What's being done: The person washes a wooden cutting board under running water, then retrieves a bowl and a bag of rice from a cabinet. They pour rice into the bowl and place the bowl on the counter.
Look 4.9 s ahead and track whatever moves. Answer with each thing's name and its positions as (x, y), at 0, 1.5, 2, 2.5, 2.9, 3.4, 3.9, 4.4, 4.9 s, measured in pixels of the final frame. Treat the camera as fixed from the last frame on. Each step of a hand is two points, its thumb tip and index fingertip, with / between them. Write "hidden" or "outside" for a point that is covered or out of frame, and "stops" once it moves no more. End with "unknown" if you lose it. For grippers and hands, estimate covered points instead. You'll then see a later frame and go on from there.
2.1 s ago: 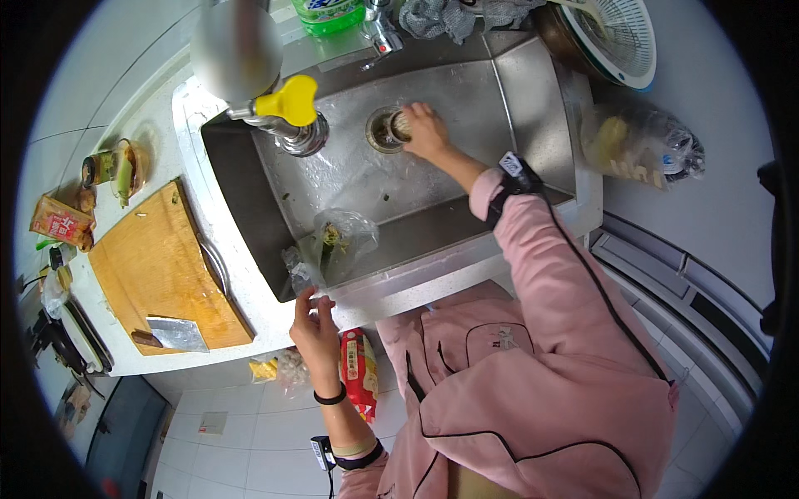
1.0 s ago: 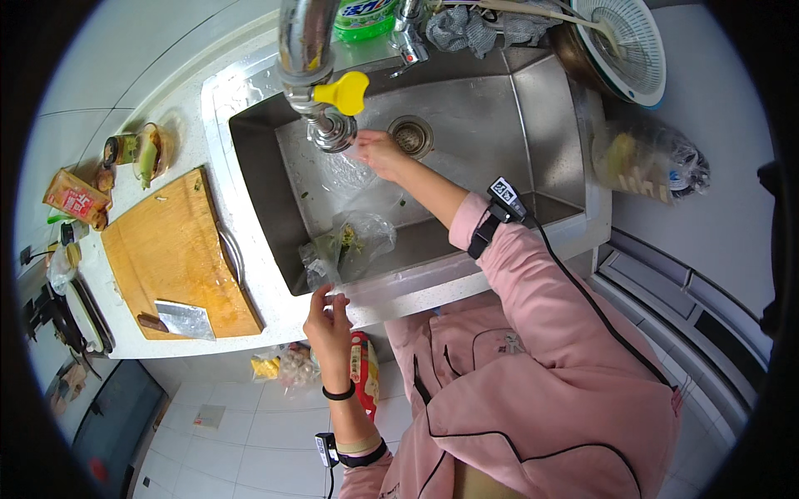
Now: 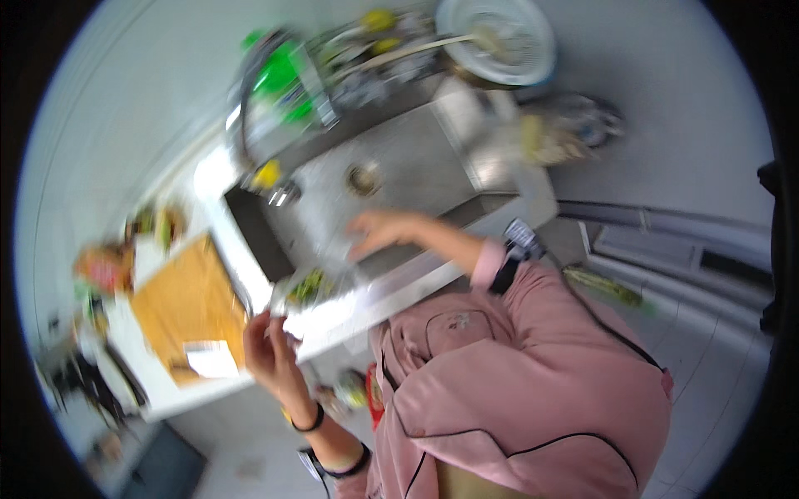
clear plastic bag of vegetable scraps: (315, 287) (592, 177) (610, 154) (633, 211) (609, 220) (610, 220) (612, 225) (569, 137) (590, 136)
left hand: (275, 320)/(269, 313) (591, 129)/(577, 116) (564, 95)/(558, 100) (561, 152)/(555, 149) (533, 146)/(523, 137) (559, 147)/(553, 138) (579, 141)/(588, 125) (549, 104)/(543, 89) (582, 113)/(569, 101)
right hand: (356, 258)/(350, 234) (564, 205)/(559, 196) (600, 147)/(601, 133) (618, 207)/(621, 198) (602, 227)/(604, 217) (603, 222)/(603, 211) (605, 223)/(602, 211) (568, 145)/(566, 138) (577, 156)/(574, 144)

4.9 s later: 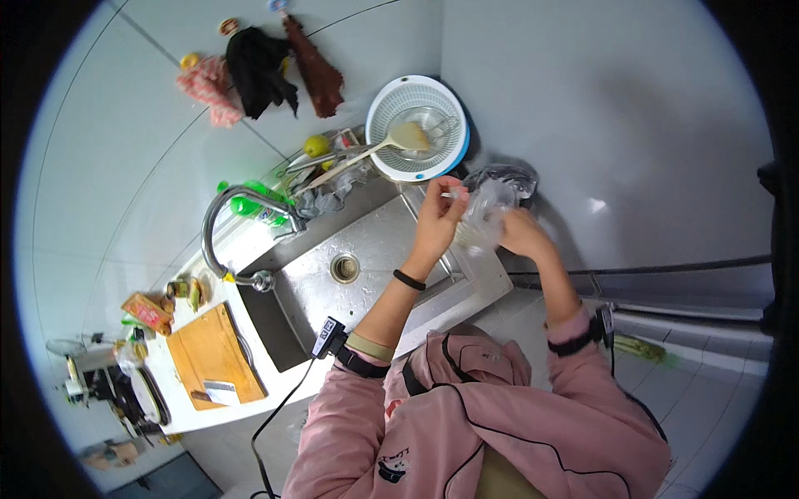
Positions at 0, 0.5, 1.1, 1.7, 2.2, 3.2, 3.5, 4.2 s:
round yellow fruit: (317, 146) (317, 146) (317, 146) (317, 146) (317, 146) (318, 146) (324, 139) (334, 145)
chrome faucet lever: (296, 226) (296, 226) (296, 226) (307, 229) (315, 232) (307, 225) stops
left hand: (466, 194)/(458, 184) (467, 206)/(466, 197) (304, 307)/(321, 304) (309, 285)/(308, 277) (313, 291)/(312, 280) (310, 300)/(301, 290) (303, 296)/(295, 289) (301, 293)/(293, 296)
right hand: (492, 231)/(493, 219) (483, 218)/(483, 218) (360, 268)/(358, 261) (310, 284)/(306, 275) (310, 246)/(309, 243) (317, 161)/(309, 135) (326, 158)/(315, 128) (345, 176)/(347, 176)

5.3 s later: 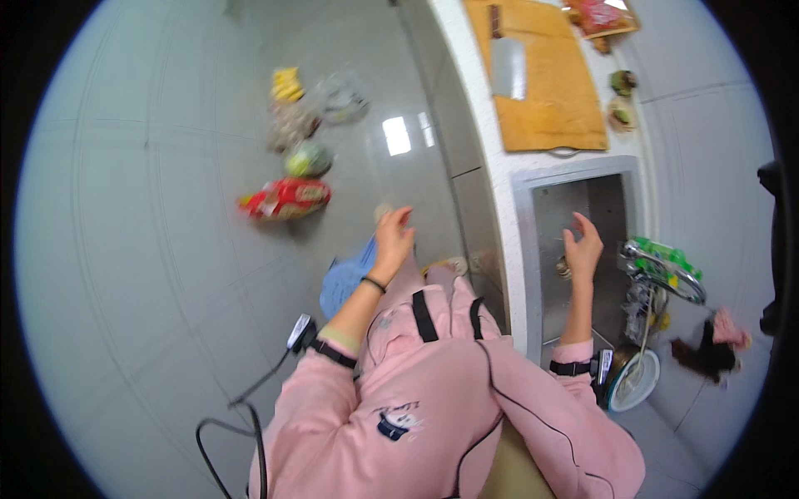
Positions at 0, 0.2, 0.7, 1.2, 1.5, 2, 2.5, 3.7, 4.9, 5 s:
cleaver with wooden handle: (507, 62) (507, 62) (507, 62) (513, 84) (572, 119) (598, 243) (610, 255) (583, 250) (603, 250) (602, 249)
left hand: (409, 227)/(409, 208) (378, 203)/(378, 185) (361, 136)/(362, 120) (411, 50)/(409, 42) (517, 61)/(503, 96) (563, 227)/(554, 226) (588, 233)/(577, 232) (568, 210)/(575, 201) (591, 207)/(595, 199) (591, 210)/(592, 198)
right hand: (568, 232)/(575, 216) (563, 199)/(567, 189) (529, 113)/(535, 112) (480, 55)/(483, 54) (518, 100)/(521, 104) (614, 278)/(633, 284) (618, 268)/(628, 268) (596, 261)/(596, 274) (593, 292)/(593, 266) (592, 281)/(596, 266)

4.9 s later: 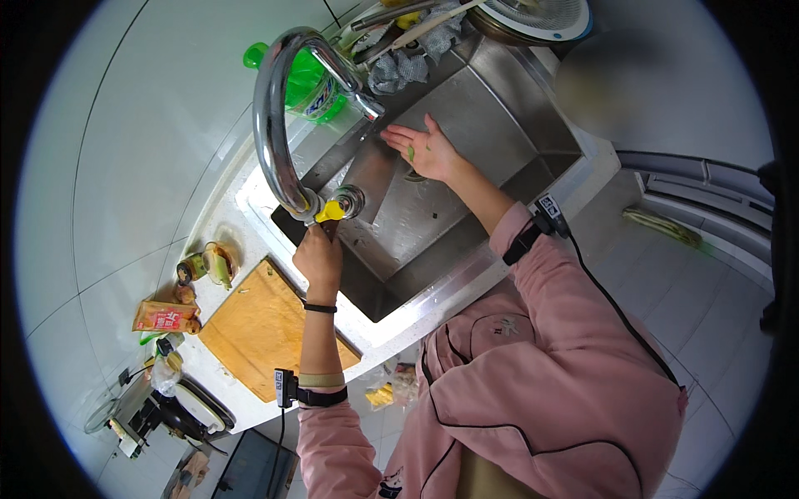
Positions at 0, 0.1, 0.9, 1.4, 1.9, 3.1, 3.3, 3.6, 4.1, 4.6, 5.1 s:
cleaver with wooden handle: (367, 180) (367, 180) (387, 196) (403, 235) (534, 117) outside outside outside (355, 22) stops
cream plastic spatula: (444, 17) (444, 17) (444, 17) (444, 17) (444, 17) (444, 17) (444, 17) (444, 17) (444, 17) (444, 17) (498, 144)
left hand: (333, 228)/(321, 232) (335, 224)/(322, 234) (349, 246)/(330, 236) (394, 260)/(384, 246) (410, 48)/(387, 20) (453, 53)/(408, 58) (442, 45)/(376, 46) (432, 51)/(360, 49) (445, 88)/(400, 55) (448, 123)/(441, 101) (470, 157)/(468, 147)
right hand: (423, 114)/(388, 128) (410, 127)/(386, 128) (399, 141)/(399, 132) (412, 230)/(390, 215) (538, 124)/(546, 119) outside outside outside outside (514, 129)/(512, 122) (420, 117)/(415, 103)

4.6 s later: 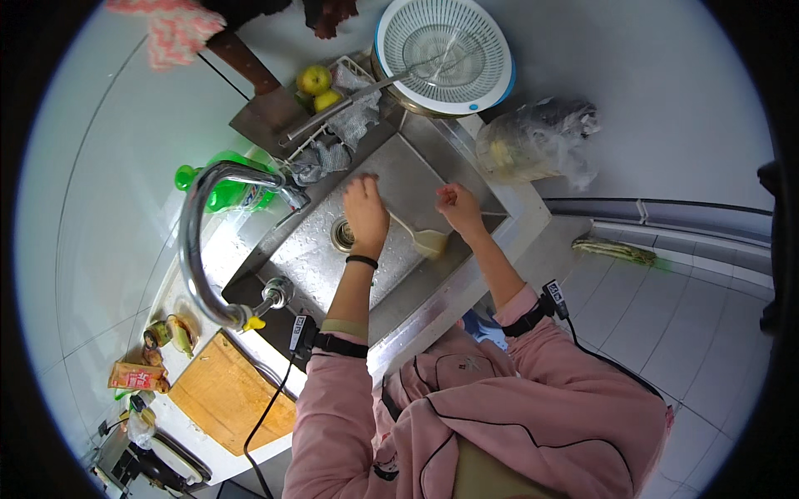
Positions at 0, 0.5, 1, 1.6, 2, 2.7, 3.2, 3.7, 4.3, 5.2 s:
cream plastic spatula: (413, 232) (430, 221) (317, 267) (289, 286) (296, 259) (320, 308) (306, 410) (285, 490) outside (230, 482)
metal wire skimmer: (424, 65) (424, 65) (424, 65) (424, 65) (424, 65) (428, 61) (497, 142) (174, 493) outside (225, 480)
left hand: (375, 198)/(367, 178) (403, 222)/(402, 212) (315, 281)/(312, 279) (290, 289)/(302, 298) (308, 274)/(310, 274) (325, 325)/(319, 316) (314, 404)/(305, 400) (299, 490)/(299, 489) outside (237, 451)/(236, 449)
right hand: (437, 199)/(436, 192) (342, 203)/(336, 190) (336, 216)/(331, 206) (284, 288)/(277, 263) (299, 233)/(298, 227) (366, 77)/(369, 88) (451, 225)/(485, 199) (259, 474)/(243, 477) outside (244, 486)/(243, 482)

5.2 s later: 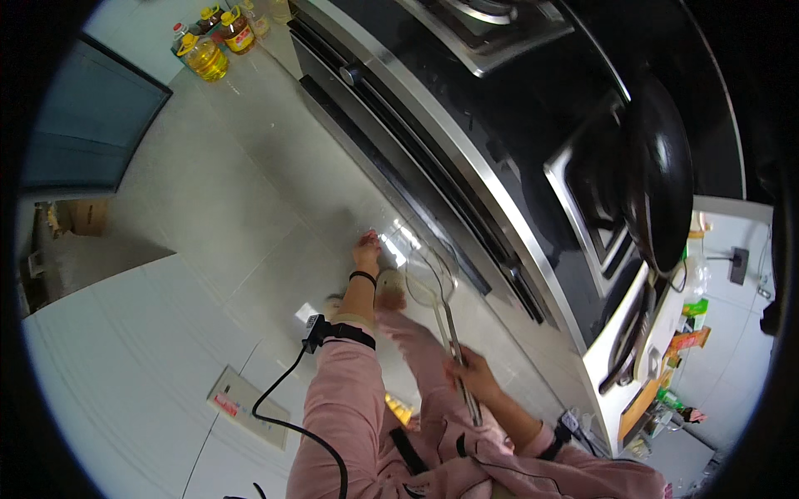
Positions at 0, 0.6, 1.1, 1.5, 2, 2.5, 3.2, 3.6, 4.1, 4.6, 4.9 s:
cream plastic spatula: (434, 306) (410, 301) (374, 224) (366, 188) (374, 197) hidden hidden hidden hidden hidden hidden
metal wire skimmer: (436, 287) (436, 278) (380, 216) (368, 186) (368, 183) hidden hidden hidden hidden hidden hidden
black-fronted utensil drawer: (393, 187) (392, 189) (350, 207) (341, 206) (344, 201) (381, 184) (513, 326) hidden hidden hidden hidden
small clear plastic container: (649, 377) (649, 377) (649, 377) (649, 377) (649, 377) (649, 377) (649, 377) (649, 377) (654, 360) (685, 422) (683, 449)
left hand: (374, 237)/(377, 234) (407, 208)/(405, 202) (374, 237)/(372, 234) (367, 239)/(366, 237) (371, 235)/(369, 235) (382, 234)/(386, 219) (500, 394)/(503, 394) (609, 388)/(619, 379) (635, 351)/(652, 339) (678, 405)/(689, 401) (678, 435)/(687, 433)
right hand: (447, 362)/(444, 349) (434, 377)/(442, 355) (417, 280)/(417, 263) (399, 233)/(397, 215) (404, 239)/(408, 232) (399, 314)/(403, 297) (496, 439)/(496, 434) (526, 455)/(529, 452) (582, 445)/(585, 442) (625, 436)/(631, 433) (624, 445)/(629, 443)

